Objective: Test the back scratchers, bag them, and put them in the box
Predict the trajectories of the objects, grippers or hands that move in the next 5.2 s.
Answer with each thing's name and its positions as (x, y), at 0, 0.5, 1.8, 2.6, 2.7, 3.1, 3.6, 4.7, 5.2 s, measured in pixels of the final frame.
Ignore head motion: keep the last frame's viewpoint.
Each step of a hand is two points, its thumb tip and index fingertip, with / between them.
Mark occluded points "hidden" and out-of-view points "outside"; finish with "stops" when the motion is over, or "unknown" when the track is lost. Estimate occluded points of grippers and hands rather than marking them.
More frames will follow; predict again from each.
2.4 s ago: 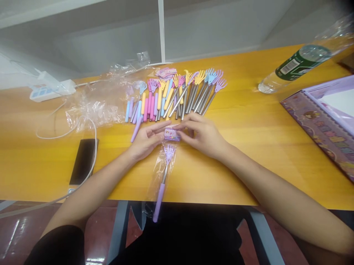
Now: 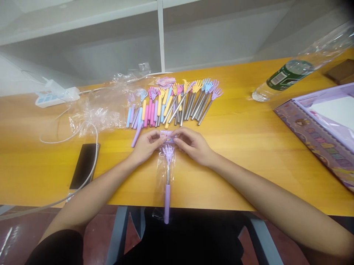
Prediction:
purple back scratcher in clear bag: (168, 177) (173, 164) outside (349, 145) (347, 145) hidden hidden hidden hidden
telescopic back scratcher with purple claw: (208, 107) (208, 107) (208, 107) (208, 107) (208, 107) (208, 107) (207, 107) (220, 101) (222, 98)
left hand: (168, 138)/(165, 139) (174, 153)/(173, 149) (168, 144)/(173, 137) (171, 147)/(175, 141) (171, 148)/(175, 141) (171, 148)/(175, 142) (165, 142)/(168, 143) (166, 149)/(171, 152) (166, 150)/(171, 150)
right hand: (174, 139)/(171, 136) (180, 128)/(184, 138) outside (346, 143)/(340, 142) (348, 143)/(339, 140) (287, 104)/(272, 104) (208, 101)/(211, 112) (217, 98)/(219, 104) (221, 92)/(221, 99)

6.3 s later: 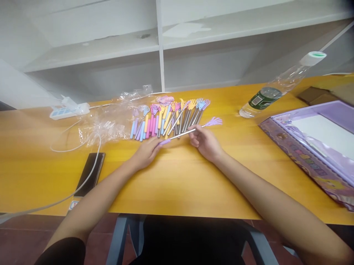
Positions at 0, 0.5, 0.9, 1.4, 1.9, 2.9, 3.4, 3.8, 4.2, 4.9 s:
telescopic back scratcher with purple claw: (194, 130) (194, 133) (197, 133) (195, 135) (198, 133) (193, 136) (200, 128) (200, 130) (200, 131) (199, 135)
purple handle grip: (160, 144) (161, 144) (163, 143) (162, 147) (165, 146) (163, 145) (171, 137) (172, 138) (173, 139) (174, 141)
left hand: (162, 145)/(167, 142) (164, 146)/(166, 145) (168, 143)/(169, 145) (167, 147)/(169, 147) (172, 144)/(172, 147) (169, 146)/(172, 144) (164, 140)/(166, 143) (164, 140)/(165, 145) (164, 140)/(165, 145) (166, 143)/(164, 149)
right hand: (195, 125)/(189, 130) (198, 126)/(193, 132) (198, 126)/(193, 133) (195, 129)/(192, 136) (197, 127)/(193, 134) (190, 134)/(186, 139) (200, 126)/(202, 130) (198, 128)/(200, 132) (197, 130)/(201, 134) (193, 135)/(195, 137)

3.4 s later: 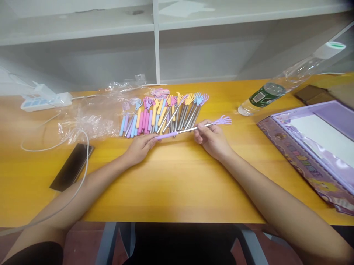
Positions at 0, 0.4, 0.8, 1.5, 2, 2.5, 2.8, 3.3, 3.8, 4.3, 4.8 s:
telescopic back scratcher with purple claw: (199, 127) (199, 130) (199, 131) (198, 135) (196, 137) (192, 132) (192, 134) (190, 135) (179, 142) (176, 147) (180, 143)
purple handle grip: (166, 136) (167, 137) (167, 138) (169, 141) (169, 142) (168, 138) (168, 140) (168, 140) (159, 148) (161, 152) (162, 148)
left hand: (158, 139)/(159, 142) (158, 140)/(159, 144) (157, 140)/(159, 144) (159, 143)/(158, 149) (160, 144)/(159, 149) (159, 143)/(161, 146) (158, 144)/(157, 151) (159, 144)/(160, 150) (165, 151)/(166, 149) (167, 154)/(165, 153) (165, 151)/(162, 152)
right hand: (198, 125)/(200, 129) (196, 127)/(198, 131) (195, 129)/(198, 134) (190, 135)/(192, 137) (187, 136)/(190, 141) (194, 129)/(193, 131) (191, 132)/(192, 135) (189, 133)/(190, 136) (183, 139)/(180, 141) (178, 141)/(185, 154) (183, 134)/(195, 148)

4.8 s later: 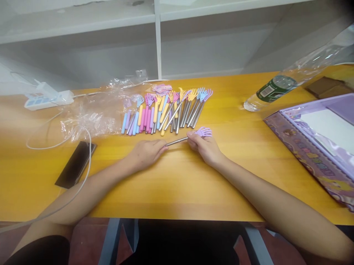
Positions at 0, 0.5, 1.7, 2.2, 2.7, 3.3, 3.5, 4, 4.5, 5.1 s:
telescopic back scratcher with purple claw: (183, 140) (200, 127) (264, 121) (258, 113) (256, 114) (222, 115) (209, 119) (194, 129) (193, 130) (189, 134)
left hand: (167, 149)/(164, 150) (161, 144)/(158, 145) (151, 138)/(148, 138) (147, 133)/(148, 131) (146, 132)/(148, 130) (151, 135)/(153, 132) (153, 137)/(155, 134) (160, 142)/(162, 141) stops
right hand: (186, 131)/(198, 145) (223, 112)/(240, 121) unknown

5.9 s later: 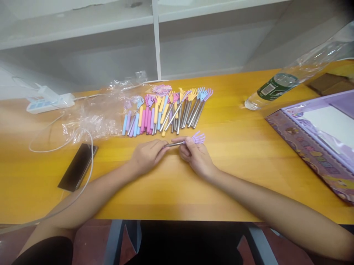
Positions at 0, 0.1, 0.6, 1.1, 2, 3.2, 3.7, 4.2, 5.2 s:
telescopic back scratcher with purple claw: (178, 144) (177, 141) (178, 142) (178, 144) (183, 138) (238, 120) (251, 122) (242, 111) (246, 115)
left hand: (168, 149)/(168, 145) (168, 148)/(167, 141) (167, 149)/(168, 144) (168, 151)/(169, 146) (169, 149)/(167, 148) (166, 148)/(163, 149) (151, 140)/(150, 142) (140, 135)/(140, 137) (144, 133)/(145, 132)
right hand: (187, 137)/(175, 144) (187, 135)/(177, 141) (186, 133)/(190, 142) (185, 137)/(192, 151) (195, 124)/(208, 141) (342, 85)/(339, 92) unknown

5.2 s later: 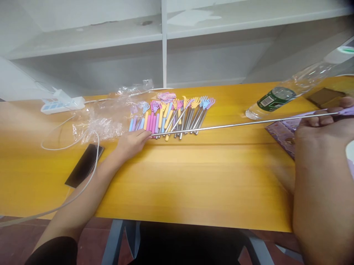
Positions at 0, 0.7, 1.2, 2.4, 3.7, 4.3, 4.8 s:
telescopic back scratcher with purple claw: (246, 124) (221, 126) (203, 131) (193, 146) (178, 146) (179, 148) (179, 150)
left hand: (149, 136)/(149, 136) (152, 138)/(151, 139) (157, 142)/(156, 142) (170, 154)/(169, 155) (169, 152)/(168, 149) (170, 153)/(164, 154) (172, 155)/(167, 156)
right hand: outside/(349, 104) (309, 110)/(285, 106) (273, 110)/(244, 114) (233, 133)/(205, 140) (193, 136)/(181, 145) (196, 135)/(182, 145) (184, 143)/(176, 152)

